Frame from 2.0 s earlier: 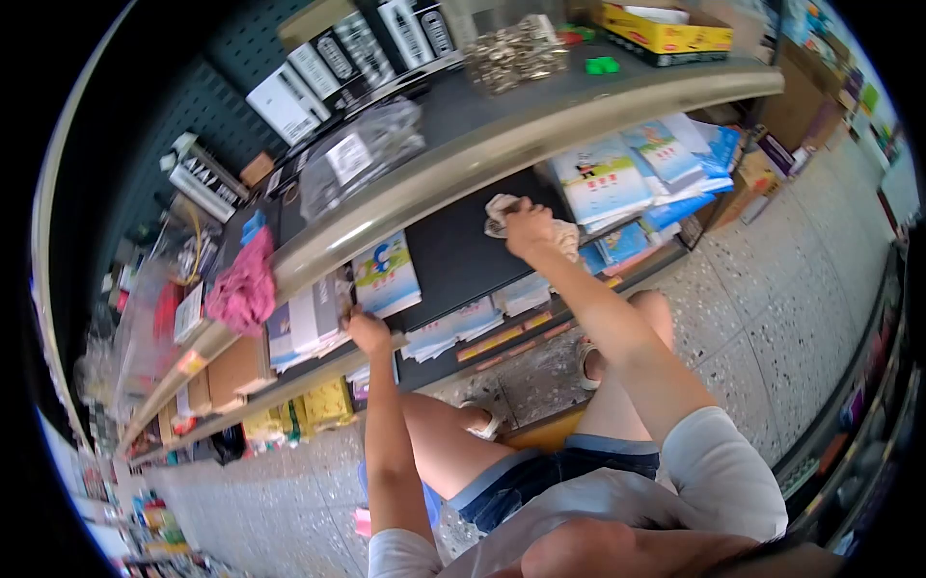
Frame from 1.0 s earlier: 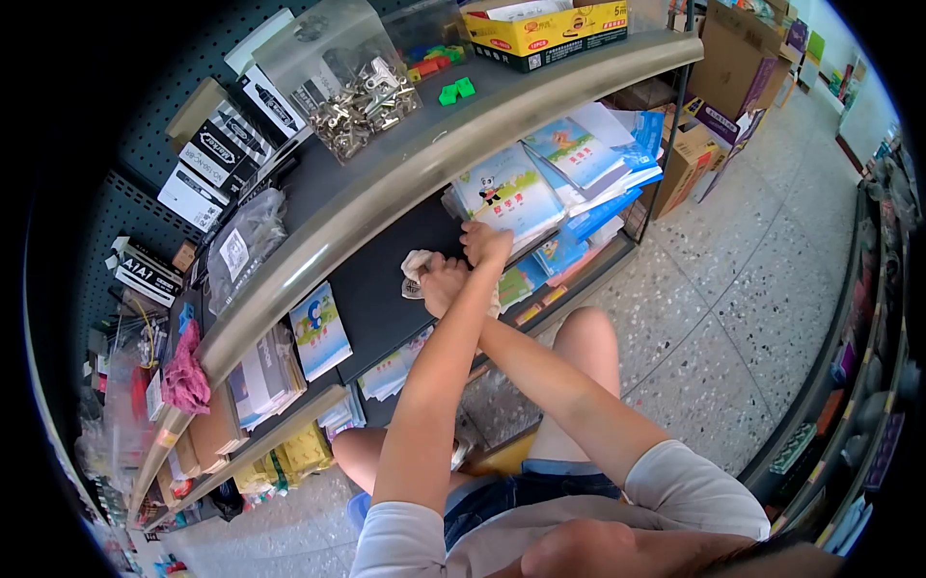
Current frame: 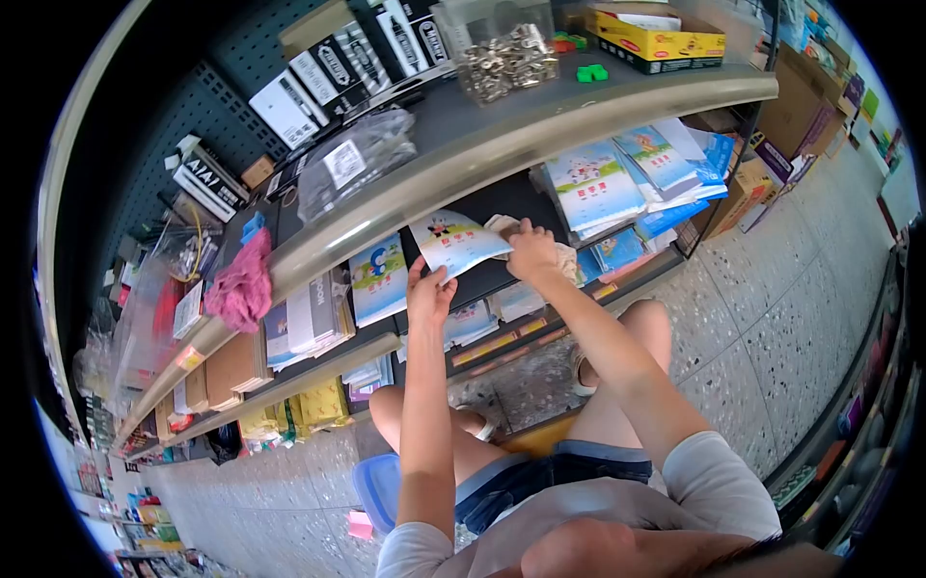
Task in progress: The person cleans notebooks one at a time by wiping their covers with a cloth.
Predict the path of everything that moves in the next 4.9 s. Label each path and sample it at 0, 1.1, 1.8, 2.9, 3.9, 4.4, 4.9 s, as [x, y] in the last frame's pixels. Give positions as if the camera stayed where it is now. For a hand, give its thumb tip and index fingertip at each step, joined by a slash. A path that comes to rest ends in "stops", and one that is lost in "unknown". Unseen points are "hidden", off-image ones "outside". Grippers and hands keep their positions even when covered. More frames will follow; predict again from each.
panda cover notebook: [456, 241] [463, 270] stops
beige wiping cloth: [530, 243] [510, 237] [470, 262] [462, 237] [454, 239] [450, 259] [444, 275]
left hand: [442, 267]/[427, 252] [459, 327]/[439, 306] [453, 332]/[441, 309] stops
right hand: [516, 258]/[515, 240] [511, 248]/[499, 221] [469, 272]/[441, 267] [441, 245]/[437, 238] [443, 252]/[425, 239] [445, 273]/[439, 267] [438, 289]/[426, 274]

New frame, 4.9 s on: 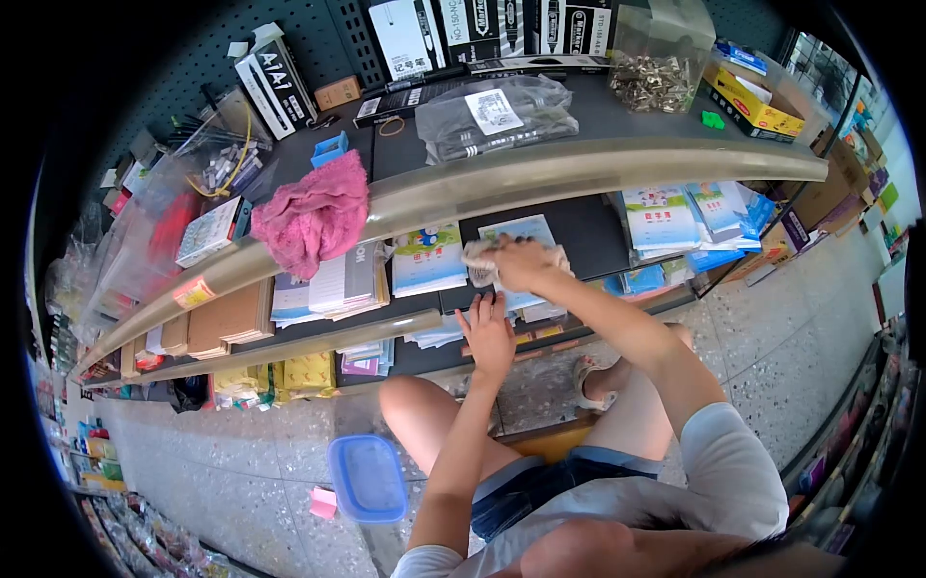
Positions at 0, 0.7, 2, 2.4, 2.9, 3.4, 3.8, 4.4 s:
beige wiping cloth: [509, 262] [540, 257] [605, 282] [531, 312] [563, 278] [581, 264] [522, 282] [584, 230]
right hand: [502, 274]/[489, 256] [544, 272]/[537, 254] [603, 298]/[598, 272] [533, 329]/[519, 303] [572, 298]/[561, 274] [581, 270]/[584, 262] [518, 294]/[512, 277] [577, 219]/[579, 214]

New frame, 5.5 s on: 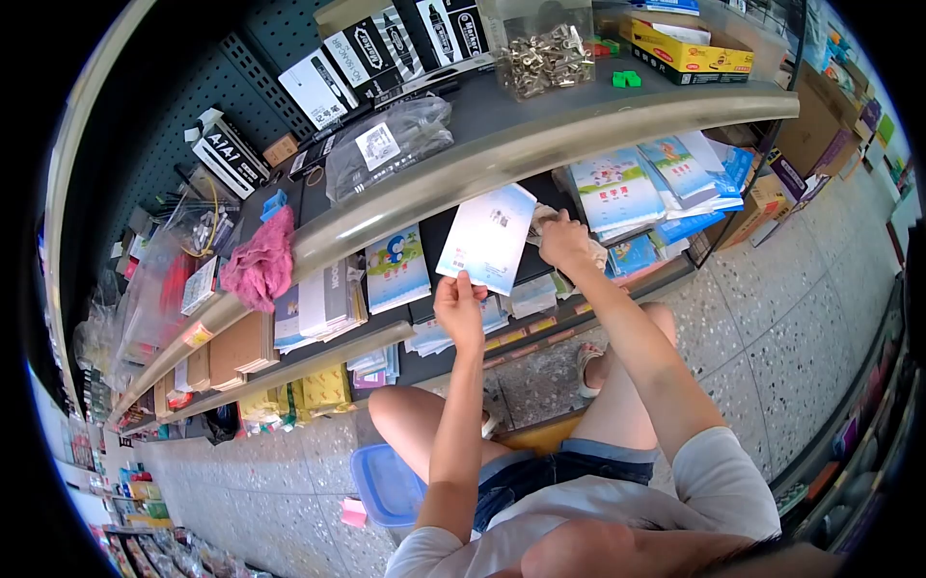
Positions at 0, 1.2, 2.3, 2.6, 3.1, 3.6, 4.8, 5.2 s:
panda cover notebook: [488, 238] [481, 264] stops
beige wiping cloth: [558, 233] [482, 271] [505, 225] [487, 257] [500, 235] [511, 271] [510, 287] [530, 288]
left hand: [462, 273]/[469, 276] [482, 318]/[469, 298] [480, 319]/[466, 295] [481, 321]/[467, 295] [481, 321]/[467, 295] [482, 321]/[469, 295] [484, 315]/[470, 289] [498, 313]/[485, 279]
right hand: [551, 240]/[555, 232] [482, 285]/[460, 282] [479, 229]/[477, 213] [492, 270]/[466, 259] [496, 249]/[485, 233] [514, 285]/[495, 269] [510, 303]/[504, 276] [525, 276]/[522, 248]

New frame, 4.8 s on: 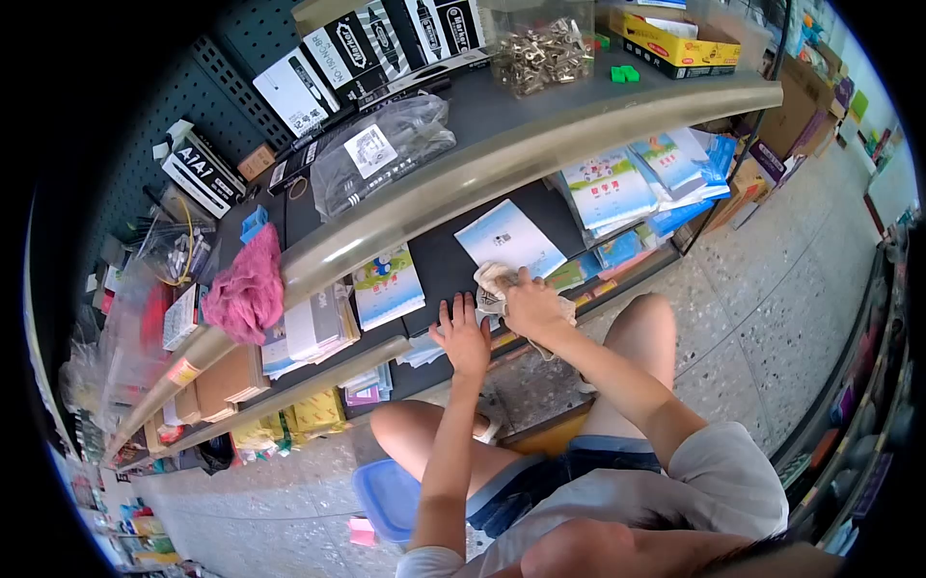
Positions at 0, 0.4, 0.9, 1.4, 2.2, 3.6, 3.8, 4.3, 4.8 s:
panda cover notebook: [509, 247] [509, 247] [509, 247] [509, 247] [509, 247] [509, 247] [509, 247] [472, 278] [475, 259]
beige wiping cloth: [509, 292] [531, 291] [547, 272] [501, 290] [494, 260] [535, 241] stops
left hand: [483, 323]/[467, 297] [498, 320]/[483, 286] [496, 316]/[491, 285] [495, 321]/[490, 290] [498, 316]/[493, 285] [503, 305]/[482, 297] [534, 296]/[498, 289] [515, 286]/[508, 277] [445, 295]/[446, 298]
right hand: [511, 309]/[502, 281] [525, 280]/[519, 251] [550, 281]/[558, 269] [499, 293]/[497, 277] [490, 268]/[491, 253] [535, 245]/[528, 223] stops

